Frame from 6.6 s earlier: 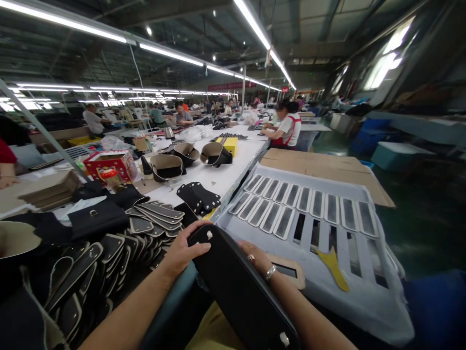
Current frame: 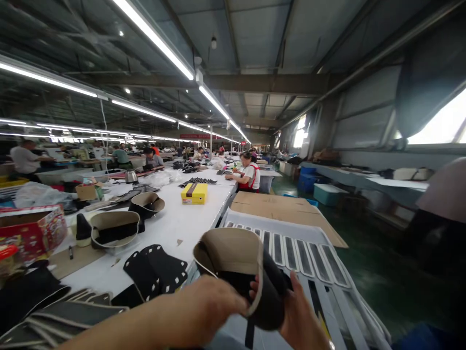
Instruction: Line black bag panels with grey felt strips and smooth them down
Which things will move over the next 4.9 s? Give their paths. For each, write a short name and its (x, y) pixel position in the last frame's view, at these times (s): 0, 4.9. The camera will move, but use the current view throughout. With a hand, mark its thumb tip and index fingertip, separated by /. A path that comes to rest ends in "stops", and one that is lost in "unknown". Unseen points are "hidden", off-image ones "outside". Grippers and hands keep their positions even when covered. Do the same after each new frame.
black bag body with beige lining: (240, 274) outside
left hand: (235, 316)/(243, 323) outside
right hand: (290, 274)/(262, 277) outside

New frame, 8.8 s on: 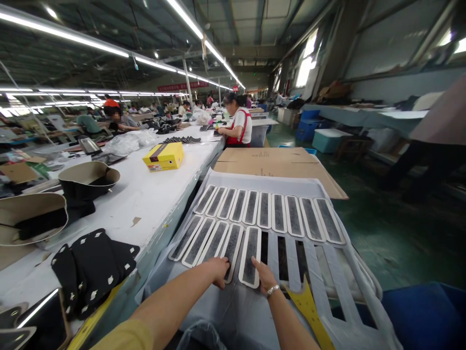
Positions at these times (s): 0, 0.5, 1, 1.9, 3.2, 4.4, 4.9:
white-edged grey felt strip with black panel: (250, 256) (254, 250) (247, 254) outside outside outside outside
right hand: (250, 256)/(246, 262) (256, 250)/(254, 253) (260, 259)/(256, 264) outside outside outside outside

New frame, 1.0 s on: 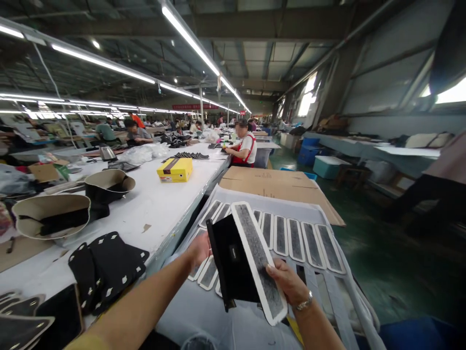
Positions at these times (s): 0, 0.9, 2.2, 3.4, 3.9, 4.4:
white-edged grey felt strip with black panel: (255, 261) outside outside outside outside outside
right hand: (264, 268)/(260, 274) outside/(202, 323) outside outside outside outside

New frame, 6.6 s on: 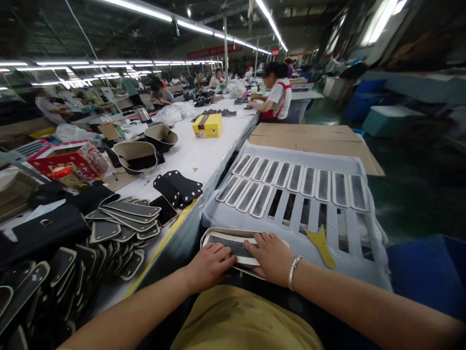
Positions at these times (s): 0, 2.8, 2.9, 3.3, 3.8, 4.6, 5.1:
white-edged grey felt strip with black panel: (236, 249) (240, 255) stops
left hand: (228, 272)/(235, 258) (263, 302)/(285, 274) (263, 302)/(284, 274) (260, 302)/(280, 274) (262, 250)/(268, 242) (267, 244)/(270, 243) (278, 287)/(280, 262)

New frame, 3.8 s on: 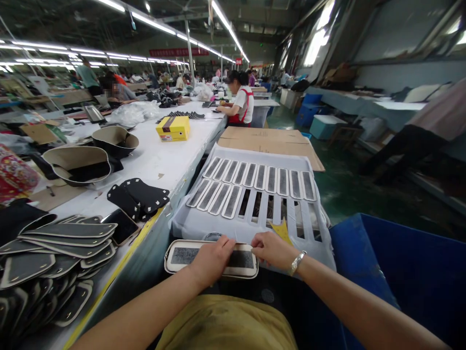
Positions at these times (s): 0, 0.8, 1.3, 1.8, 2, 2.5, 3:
left hand: (228, 251)/(234, 242) (233, 244)/(236, 242) (244, 285)/(245, 260) (242, 308)/(249, 266) (241, 292)/(246, 264) (240, 243)/(238, 243) (240, 299)/(250, 260)

